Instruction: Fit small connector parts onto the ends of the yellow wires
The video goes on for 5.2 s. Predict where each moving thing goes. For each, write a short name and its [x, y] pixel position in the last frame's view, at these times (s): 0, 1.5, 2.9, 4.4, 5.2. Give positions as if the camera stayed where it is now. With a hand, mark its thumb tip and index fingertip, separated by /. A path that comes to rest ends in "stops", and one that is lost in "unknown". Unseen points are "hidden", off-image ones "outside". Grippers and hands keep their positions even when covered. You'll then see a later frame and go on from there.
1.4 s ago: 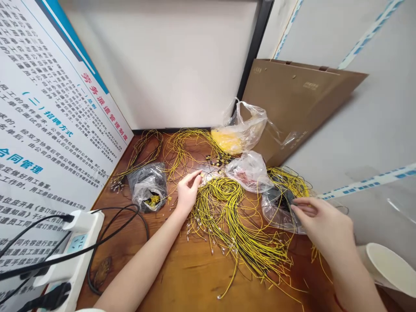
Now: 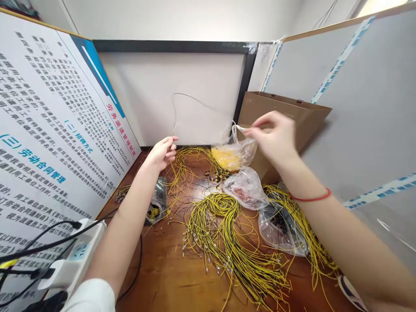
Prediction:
yellow and black wire pair: [205, 106] [203, 153] hidden hidden hidden
yellow and black wire pair: hidden hidden hidden [197, 208] [210, 189]
left hand: [174, 136]/[179, 140] [194, 163]/[192, 166] [182, 183]/[185, 185] [199, 212]/[198, 215] [206, 206]/[203, 214]
right hand: [248, 128]/[251, 126] [222, 175]/[218, 177] [203, 228]/[202, 230] [195, 210]/[193, 214] [209, 183]/[213, 180]

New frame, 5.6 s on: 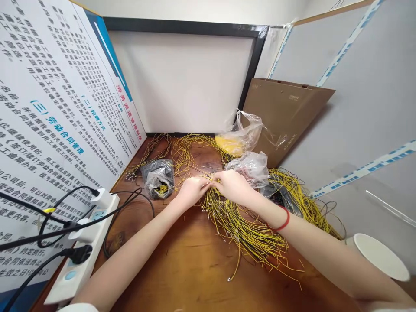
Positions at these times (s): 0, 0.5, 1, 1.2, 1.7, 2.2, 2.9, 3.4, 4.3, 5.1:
yellow and black wire pair: [209, 176] [258, 136] [268, 126] [208, 157] [193, 177] [195, 180] [192, 178] [194, 182] [197, 180] [198, 181]
left hand: [211, 185]/[211, 188] [210, 183]/[209, 189] [192, 162]/[193, 173] [186, 162]/[180, 177] [193, 184]/[191, 193] [190, 181]/[190, 188] [189, 183]/[190, 179] [192, 184]/[193, 186] [169, 174]/[168, 182] [167, 175]/[163, 178]
right hand: [211, 183]/[215, 188] [273, 106]/[275, 124] [279, 100]/[272, 117] [242, 164]/[244, 162] [190, 182]/[188, 179] [196, 181]/[199, 180] [195, 185]/[197, 183] [198, 184]/[195, 187] [196, 185]/[197, 192] [196, 186]/[197, 192]

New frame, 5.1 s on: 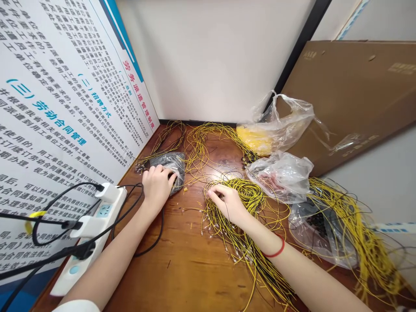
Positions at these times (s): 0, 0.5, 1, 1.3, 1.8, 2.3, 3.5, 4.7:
left hand: [176, 173]/[172, 175] [170, 172]/[169, 175] [208, 185]/[206, 182] [206, 186]/[206, 181] [211, 192]/[210, 193] [209, 190]/[211, 187] [209, 193]/[210, 189] [207, 193]/[210, 188]
right hand: [208, 191]/[208, 199] [208, 192]/[208, 200] [214, 187]/[211, 190] [214, 187]/[210, 187] [212, 189]/[206, 189] [215, 185]/[215, 188] [210, 190]/[210, 193] [213, 189]/[210, 182]

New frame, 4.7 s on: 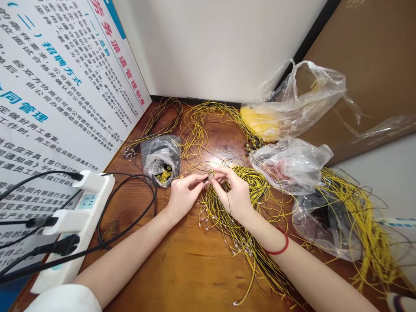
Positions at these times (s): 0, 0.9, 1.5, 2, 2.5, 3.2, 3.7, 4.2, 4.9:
yellow and black wire pair: [214, 172] [217, 171] [221, 159] stops
small black connector sleeve: [206, 179] [208, 181] [213, 162] [213, 163] [213, 164] [214, 163] [213, 164] [213, 162] [211, 161]
left hand: [206, 183]/[210, 178] [208, 184]/[212, 181] [217, 165]/[216, 161] [216, 166]/[216, 161] [215, 167]/[217, 162] [216, 167]/[216, 161] [216, 167]/[217, 163] [217, 166]/[215, 162] [216, 165]/[214, 161]
right hand: [214, 180]/[211, 171] [213, 181]/[213, 174] [217, 161]/[220, 155] [217, 164]/[219, 157] [218, 164]/[219, 159] [219, 163]/[220, 158] [218, 163]/[220, 159] [216, 163]/[218, 160] [222, 164]/[216, 162]

